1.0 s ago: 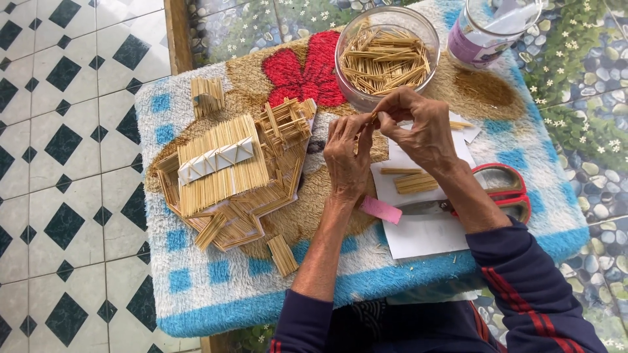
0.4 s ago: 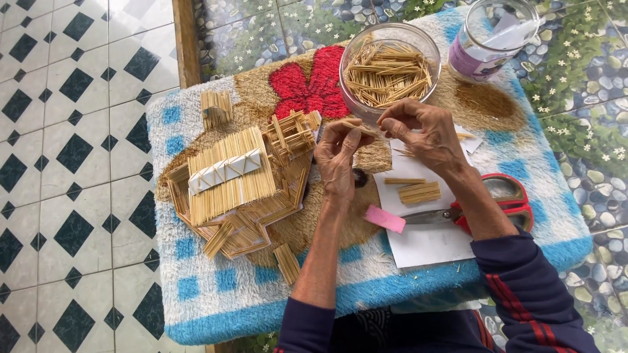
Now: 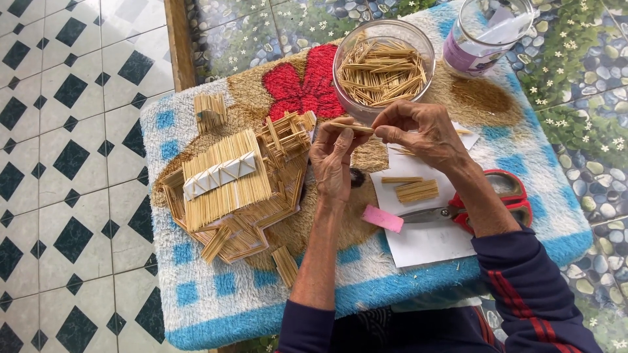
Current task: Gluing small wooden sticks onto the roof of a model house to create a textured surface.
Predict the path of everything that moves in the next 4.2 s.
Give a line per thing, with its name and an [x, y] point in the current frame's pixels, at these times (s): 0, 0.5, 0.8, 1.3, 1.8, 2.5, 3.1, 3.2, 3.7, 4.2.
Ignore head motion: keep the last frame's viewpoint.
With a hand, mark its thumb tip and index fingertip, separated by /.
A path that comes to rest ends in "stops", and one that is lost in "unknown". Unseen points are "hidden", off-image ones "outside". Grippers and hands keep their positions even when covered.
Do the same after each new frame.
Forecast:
small bundle of wooden sticks: [351, 126] [354, 127] [354, 129] [360, 131] [363, 133] [372, 135] [369, 135] [371, 134] [365, 134] [364, 132]
red-handled scissors: [464, 210] [464, 210] [464, 210] [464, 210] [464, 210] [464, 210] [500, 207] [522, 203] [458, 175] [442, 173]
left hand: [351, 129]/[351, 120] [352, 130]/[353, 120] [352, 130]/[352, 120] [358, 132]/[363, 123] [362, 134]/[363, 121] [371, 134]/[371, 125] [368, 135]/[369, 127] [368, 136]/[369, 128] [359, 136]/[357, 134] [358, 135]/[356, 135]
right hand: [374, 131]/[376, 126] [375, 136]/[378, 126] [379, 131]/[380, 122] [537, 74]/[531, 87] [450, 155]/[449, 147] [499, 170]/[497, 165] [541, 216]/[525, 186] [565, 217]/[552, 183] [461, 198]/[477, 162] [444, 188]/[458, 159]

